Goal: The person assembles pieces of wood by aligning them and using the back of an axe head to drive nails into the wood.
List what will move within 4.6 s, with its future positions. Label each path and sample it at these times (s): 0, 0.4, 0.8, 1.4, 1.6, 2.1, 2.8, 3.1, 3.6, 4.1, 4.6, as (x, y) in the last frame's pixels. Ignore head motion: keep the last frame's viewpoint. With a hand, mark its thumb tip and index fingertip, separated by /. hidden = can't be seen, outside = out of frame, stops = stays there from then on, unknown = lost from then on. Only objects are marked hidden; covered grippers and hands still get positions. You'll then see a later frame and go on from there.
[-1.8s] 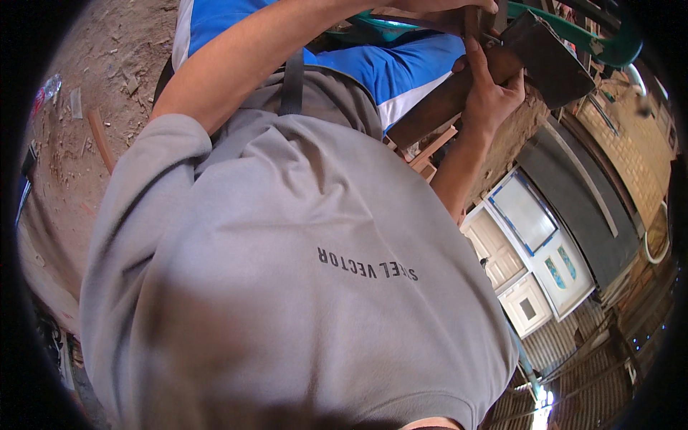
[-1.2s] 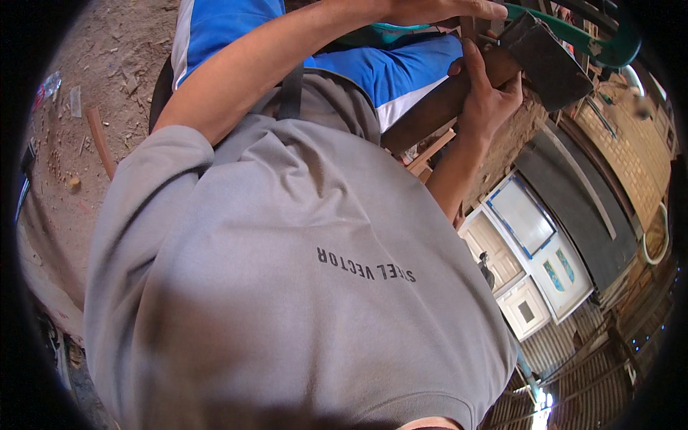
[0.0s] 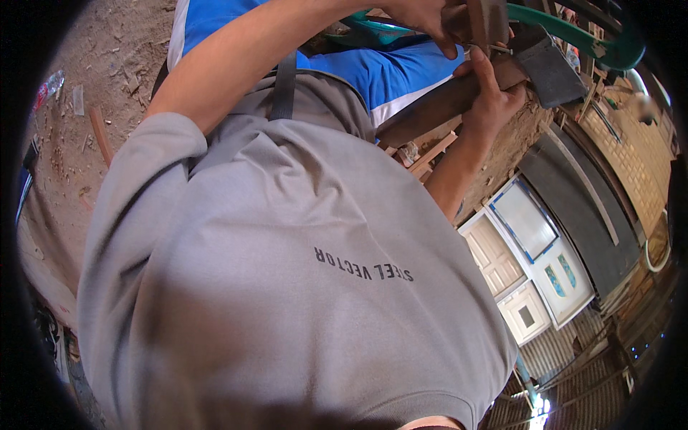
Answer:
axe with wooden handle: (495, 78) (492, 83) (488, 84) (489, 83) (489, 81) (489, 79) (486, 80) (491, 75) (481, 69) (467, 59) (475, 68)
nailed wooden board assembly: (484, 21) (489, 26) (486, 28) (484, 30) (479, 30) (476, 34) (442, 23) outside outside outside outside
left hand: (451, 53)/(477, 29) (460, 63)/(504, 40) (467, 63)/(502, 44) (456, 60)/(482, 46) (450, 58)/(469, 45) (449, 54)/(470, 44) (445, 41)/(462, 35) (394, 39)/(418, 14) (414, 35)/outside (419, 36)/(451, 7) (421, 48)/(437, 24)
right hand: (470, 49)/(491, 44) (477, 54)/(492, 53) (469, 56)/(493, 51) (472, 57)/(498, 51) (469, 59)/(495, 52) (469, 58)/(488, 49) (454, 62)/(477, 50) (459, 67)/(475, 52) (443, 63)/(463, 45) (434, 50)/(457, 37) (444, 57)/(463, 42)

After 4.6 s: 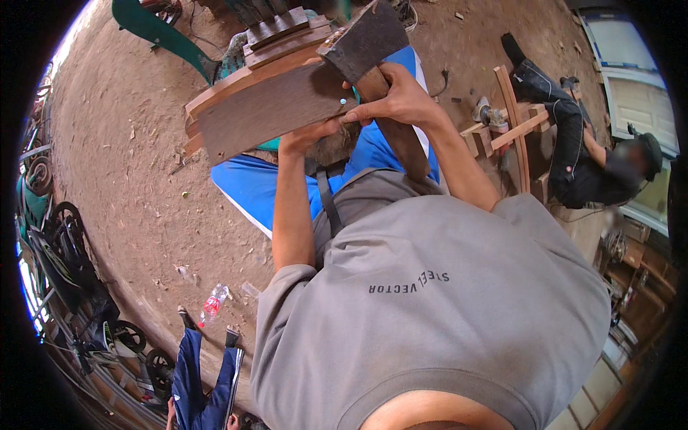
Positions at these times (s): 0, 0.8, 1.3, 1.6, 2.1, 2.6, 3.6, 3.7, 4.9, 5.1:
axe with wooden handle: (372, 84) (388, 105) (399, 126) (464, 89) (407, 111) (394, 107) (395, 106) (389, 102) (420, 107) (410, 97)
nailed wooden board assembly: (277, 110) (281, 105) (291, 104) (289, 100) (275, 121) (271, 127) (279, 121) (270, 125) (280, 111) (270, 107)
left hand: (351, 115)/(340, 87) (352, 116)/(340, 83) (359, 112)/(343, 78) (359, 106)/(335, 72) (345, 119)/(321, 86) (344, 126)/(315, 91) (347, 120)/(321, 83) (340, 122)/(314, 90) (347, 103)/(311, 65) (348, 105)/(318, 69)
right hand: (350, 117)/(347, 86) (383, 131)/(389, 108) (382, 131)/(381, 118) (421, 71)/(426, 61) (382, 121)/(383, 114) (363, 113)/(370, 108) (356, 123)/(363, 105) (343, 114)/(351, 90) (386, 120)/(396, 121) (375, 100)/(385, 101)

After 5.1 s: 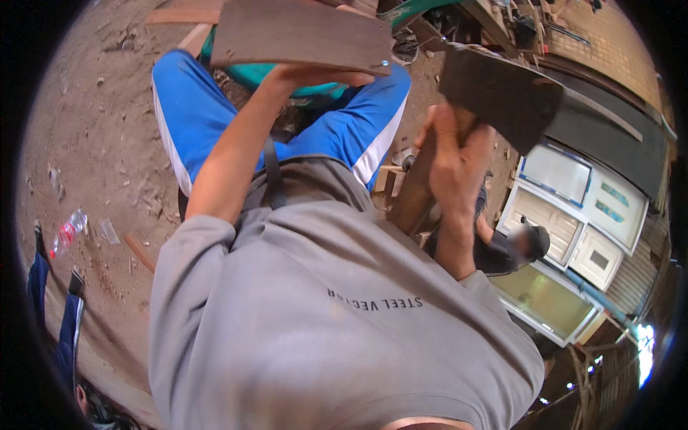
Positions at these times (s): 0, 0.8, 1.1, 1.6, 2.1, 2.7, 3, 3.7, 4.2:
axe with wooden handle: (462, 125) (412, 131) (395, 135) (392, 138) (411, 143) (458, 110) (429, 108) (501, 127) (434, 113)
nailed wooden board assembly: (303, 35) (287, 16) (272, 7) (304, 2) (318, 17) (308, 37) (305, 36) (316, 31) (311, 27)
left hand: (368, 88)/(378, 44) (335, 32)/outside (307, 0)/outside (322, 1)/outside (360, 45)/(356, 2) (375, 81)/(381, 33) (376, 83)/(391, 34) (383, 84)/(394, 38) (385, 80)/(392, 37)
right hand: (439, 107)/(435, 112) (401, 131)/(405, 123) (385, 134)/(385, 128) (387, 141)/(385, 127) (397, 162)/(423, 125) (437, 144)/(468, 105) (407, 131)/(437, 99) (449, 132)/(478, 115) (409, 129)/(440, 104)

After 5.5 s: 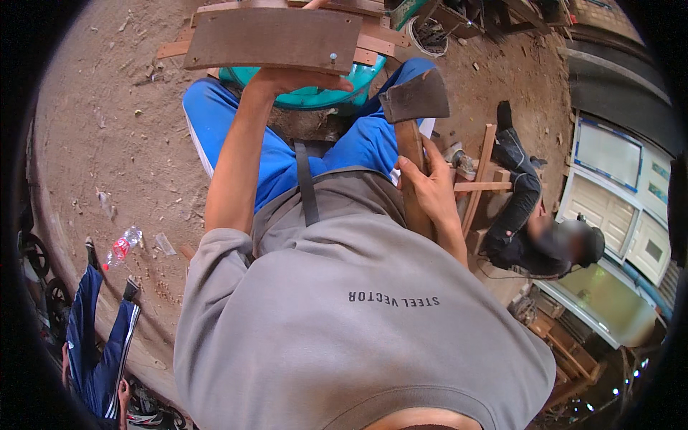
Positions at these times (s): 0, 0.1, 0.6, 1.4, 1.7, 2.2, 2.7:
axe with wooden handle: (410, 138) (403, 146) (386, 151) (367, 134) (333, 115) (316, 107) (318, 108)
nailed wooden board assembly: (274, 41) (273, 43) (223, 101) (126, 126) (120, 111) (120, 113) (110, 144)
left hand: (352, 80)/(340, 7) (351, 90)/(341, 1) (223, 115)/(221, 53) (168, 89)/(158, 83) (159, 72)/(132, 74) (158, 88)/(136, 77) (136, 111)/(120, 110)
right hand: (403, 158)/(410, 137) (398, 161)/(399, 142) (384, 157)/(380, 140) (359, 158)/(370, 132) (329, 134)/(342, 112) (303, 114)/(317, 117) (307, 108)/(317, 109)

